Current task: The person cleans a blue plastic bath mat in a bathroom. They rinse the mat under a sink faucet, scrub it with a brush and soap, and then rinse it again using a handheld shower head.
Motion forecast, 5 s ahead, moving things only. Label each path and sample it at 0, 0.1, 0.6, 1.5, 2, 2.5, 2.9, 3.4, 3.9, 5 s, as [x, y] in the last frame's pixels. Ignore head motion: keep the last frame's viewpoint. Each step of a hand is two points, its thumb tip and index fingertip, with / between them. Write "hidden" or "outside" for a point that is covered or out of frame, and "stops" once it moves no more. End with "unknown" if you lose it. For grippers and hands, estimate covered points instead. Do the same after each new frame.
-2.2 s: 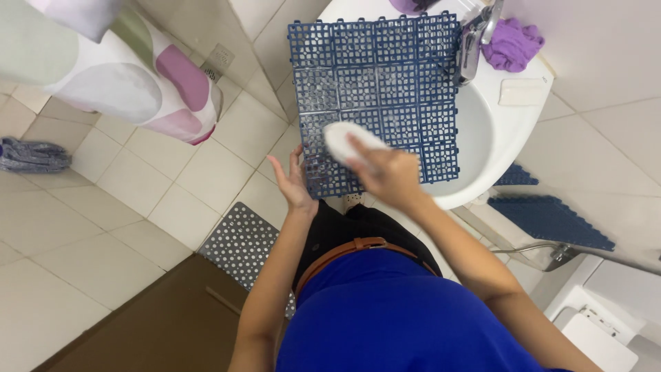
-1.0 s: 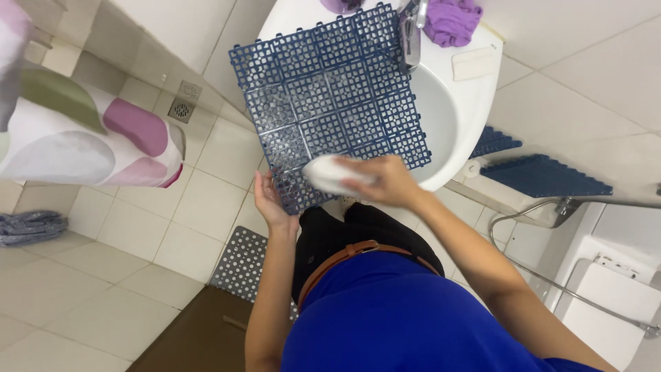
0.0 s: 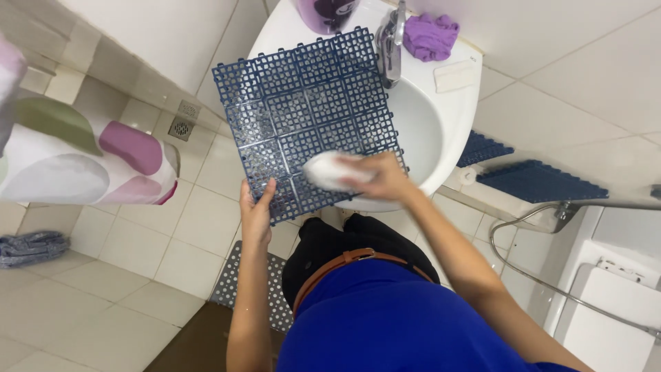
blue plastic grid mat: [313, 126] [307, 126] [308, 125] [310, 127] [302, 139] [305, 143] [306, 145] [300, 143] [309, 145] [289, 162]
white scrub brush: [337, 172] [318, 190] [321, 181] [383, 127] [366, 123] [312, 107] [264, 119] [223, 84] [248, 80] [241, 147]
left hand: [270, 181]/[263, 171] [266, 179]/[260, 170] [265, 176]/[260, 168] [272, 181]/[262, 172] [267, 196]/[259, 187] [272, 201]/[265, 193] [272, 200]/[256, 193] [271, 198]/[253, 191] [275, 199]/[258, 190] [255, 223]/[238, 216]
right hand: [348, 180]/[341, 160] [331, 197]/[321, 177] [337, 186]/[330, 167] [378, 126]/[378, 118] [359, 129]/[358, 117] [306, 114]/[308, 91] [259, 128]/[253, 106] [214, 95]/[213, 68] [237, 78]/[241, 53] [244, 151]/[233, 122]

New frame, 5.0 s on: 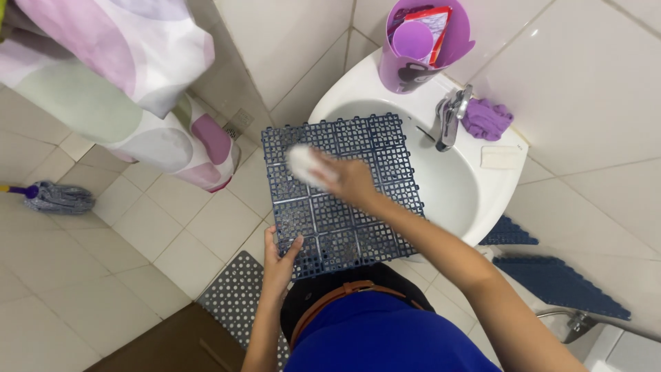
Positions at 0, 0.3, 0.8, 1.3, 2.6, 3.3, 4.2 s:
blue plastic grid mat: [345, 193] [338, 200] [325, 199] [323, 198] [344, 185] [350, 182] [348, 180]
white scrub brush: [314, 168] [343, 136] [365, 131] [374, 136] [392, 172] [400, 179] [336, 224]
left hand: [299, 238]/[285, 227] [292, 245]/[278, 234] [281, 248]/[266, 237] [278, 248]/[264, 236] [299, 229]/[286, 218] [306, 228]/[293, 217] [302, 231]/[291, 215]
right hand: [315, 172]/[315, 147] [335, 134]/[342, 117] [360, 124]/[370, 111] [368, 130]/[379, 115] [387, 174]/[394, 158] [394, 182]/[401, 168] [337, 233]/[336, 207]

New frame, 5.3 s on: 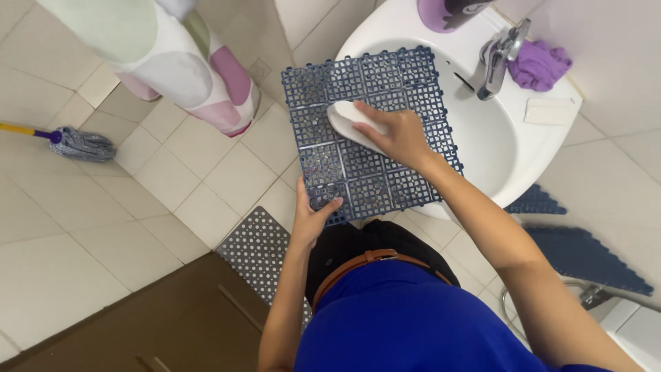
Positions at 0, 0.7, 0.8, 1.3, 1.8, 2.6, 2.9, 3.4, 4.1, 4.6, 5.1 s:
white scrub brush: [357, 125] [362, 149] [357, 133] [356, 133] [340, 101] [370, 159] [365, 176] [368, 188] [384, 179] [425, 166] [435, 162]
left hand: [341, 201]/[318, 171] [339, 197]/[317, 169] [341, 197]/[317, 170] [341, 198]/[317, 171] [342, 197]/[318, 171] [343, 193]/[320, 165] [340, 192]/[317, 160] [341, 191]/[322, 163] [335, 183]/[318, 160] [332, 181]/[316, 158] [324, 173]/[316, 159]
right hand: [356, 135]/[354, 111] [360, 149]/[351, 127] [355, 134]/[347, 112] [353, 130]/[353, 106] [338, 101]/[343, 77] [366, 166]/[368, 141] [367, 186]/[368, 160] [372, 197]/[370, 172] [385, 192]/[382, 169] [421, 172]/[423, 150] [431, 164]/[432, 146]

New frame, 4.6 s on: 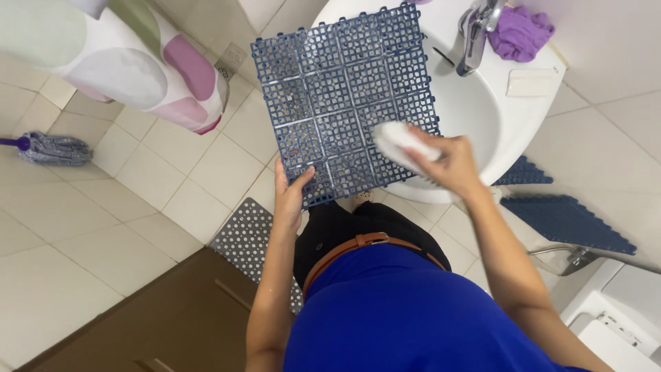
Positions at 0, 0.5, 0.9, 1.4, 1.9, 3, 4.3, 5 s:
blue plastic grid mat: [351, 106] [350, 106] [345, 105] [365, 113] [360, 112] [316, 103] [327, 104] [332, 111]
white scrub brush: [406, 148] [416, 144] [368, 107] [394, 127] [392, 119] [358, 127] [378, 119] [405, 87]
left hand: [312, 170]/[294, 147] [303, 162]/[294, 148] [316, 167]/[296, 149] [325, 171]/[306, 150] [317, 170]/[297, 149] [282, 165]/[260, 149] [287, 163]/[265, 145] [291, 167]/[272, 148]
right hand: [402, 154]/[403, 131] [411, 146]/[412, 126] [370, 114]/[368, 94] [392, 124]/[387, 106] [389, 116]/[385, 95] [356, 140]/[357, 115] [382, 124]/[384, 102] [401, 81]/[413, 65]

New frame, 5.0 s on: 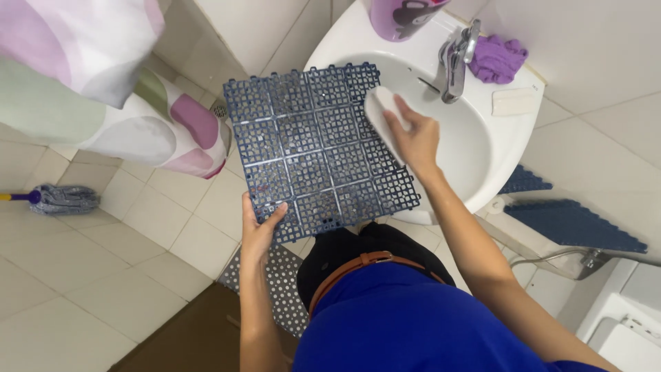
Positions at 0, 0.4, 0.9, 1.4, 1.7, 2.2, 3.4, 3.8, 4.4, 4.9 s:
blue plastic grid mat: [321, 149] [322, 148] [318, 153] [321, 150] [339, 151] [337, 151] [336, 147] [341, 154] [342, 76] [368, 153]
white scrub brush: [388, 122] [390, 109] [386, 81] [350, 92] [269, 172] [257, 144] [345, 147] [342, 199] [476, 129] [563, 134]
left hand: [285, 205]/[266, 188] [284, 205]/[267, 188] [281, 210]/[263, 192] [289, 206]/[268, 189] [301, 207]/[277, 186] [301, 206]/[280, 191] [238, 199]/[275, 182] [284, 193]/[273, 180] [252, 196]/[243, 144] [323, 217]/[343, 197]
right hand: [383, 118]/[394, 102] [387, 107]/[397, 88] [381, 76]/[393, 60] [343, 87]/[350, 67] [267, 171]/[259, 145] [250, 139]/[248, 111] [341, 161]/[342, 140] [348, 205]/[342, 180] [497, 118]/[502, 98] [594, 123]/[591, 110]

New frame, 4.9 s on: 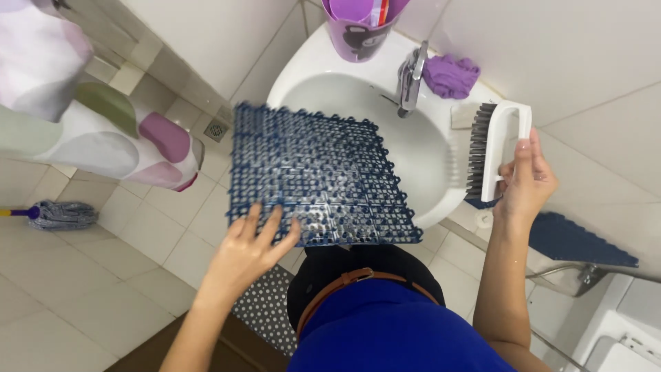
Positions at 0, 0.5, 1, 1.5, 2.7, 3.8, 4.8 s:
blue plastic grid mat: [315, 176] [341, 172] [338, 176] [337, 176] [311, 176] [300, 172] [293, 158]
white scrub brush: [500, 151] [430, 170] [298, 163] [299, 138] [257, 162] [332, 142] [324, 172]
left hand: [273, 236]/[291, 217] [291, 235]/[246, 203] [275, 236]/[273, 222] [278, 230]/[276, 218] [262, 209]/[246, 195] [255, 210]/[236, 195] [256, 211]/[235, 202]
right hand: [522, 140]/[524, 128] [444, 159]/[444, 157] [296, 172]/[291, 153] [299, 142]/[299, 123] [261, 160]/[264, 138] [325, 147]/[336, 131] [327, 179]/[334, 155]

